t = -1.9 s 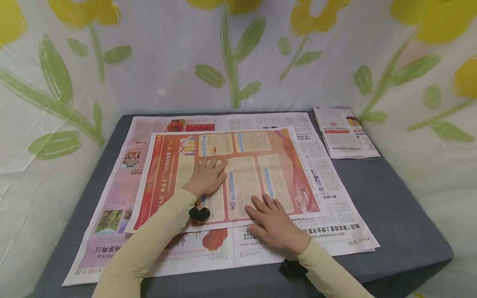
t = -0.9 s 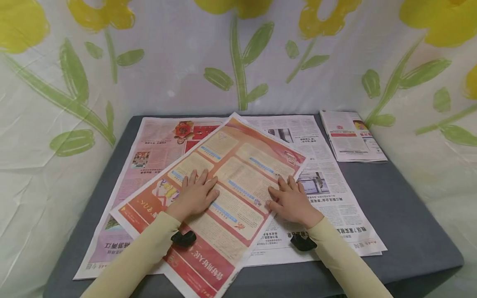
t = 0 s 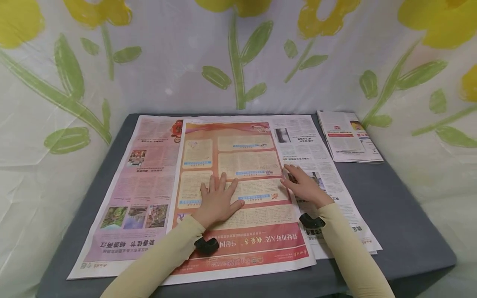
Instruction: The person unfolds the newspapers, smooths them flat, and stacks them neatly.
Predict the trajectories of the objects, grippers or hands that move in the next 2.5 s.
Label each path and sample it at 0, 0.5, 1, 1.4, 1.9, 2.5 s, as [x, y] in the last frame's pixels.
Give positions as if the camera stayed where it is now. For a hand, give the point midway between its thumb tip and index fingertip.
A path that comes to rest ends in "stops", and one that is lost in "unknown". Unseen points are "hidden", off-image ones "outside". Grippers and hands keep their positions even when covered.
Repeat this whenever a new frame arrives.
left hand: [237, 189] [238, 184] [281, 212] [292, 223] [285, 214] [247, 182]
right hand: [278, 172] [286, 178] stops

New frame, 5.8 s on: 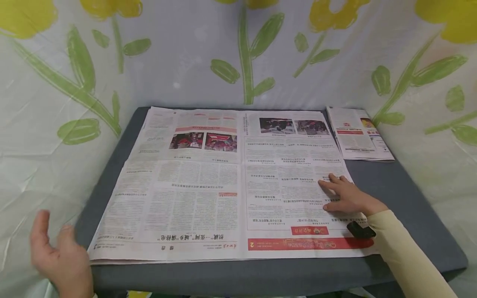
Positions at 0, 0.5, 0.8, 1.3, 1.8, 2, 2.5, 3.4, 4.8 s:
right hand: [314, 192] [293, 158] [287, 159] [290, 162] [290, 162] [305, 155] [387, 158] [383, 154] unknown

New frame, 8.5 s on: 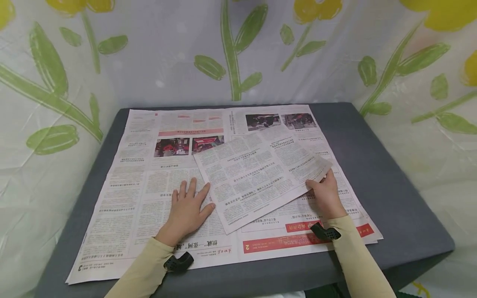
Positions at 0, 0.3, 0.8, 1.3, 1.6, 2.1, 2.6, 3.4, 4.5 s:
newspaper with white front and red logo: [257, 174] [256, 174] [259, 174] [252, 175] [243, 171] [236, 175] [239, 173] [239, 172] hidden
right hand: [308, 172] [322, 165] [261, 196] [256, 199] [259, 183] [247, 161] [245, 158] [244, 158] unknown

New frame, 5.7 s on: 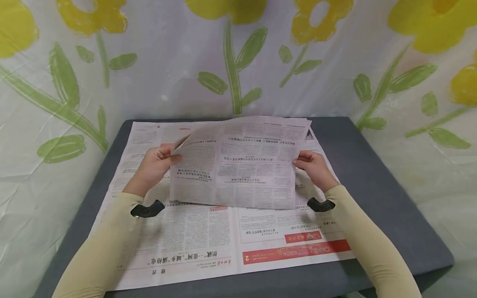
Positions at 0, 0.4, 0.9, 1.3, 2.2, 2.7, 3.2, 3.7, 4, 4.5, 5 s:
newspaper with white front and red logo: [237, 163] [234, 177] [233, 205] [234, 191] stops
left hand: [183, 152] [172, 191] [177, 233] [185, 216] [173, 205] [173, 208] [169, 207] [168, 208] [168, 209] [168, 209] [172, 209]
right hand: [288, 157] [298, 178] [292, 226] [287, 205] [286, 197] [286, 197] [272, 179] [181, 220] [171, 233] [172, 227] [184, 210]

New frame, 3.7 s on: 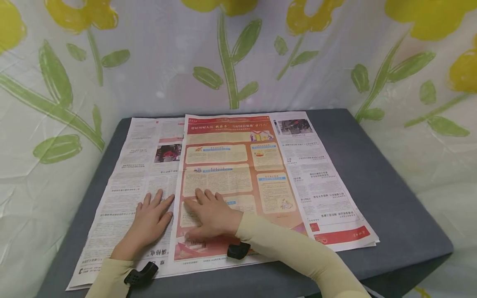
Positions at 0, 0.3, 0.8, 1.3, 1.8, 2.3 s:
left hand: [169, 204] [169, 204] [169, 204] [173, 204] [187, 203] unknown
right hand: [183, 214] [173, 227] [173, 221] [185, 204] [198, 192] unknown

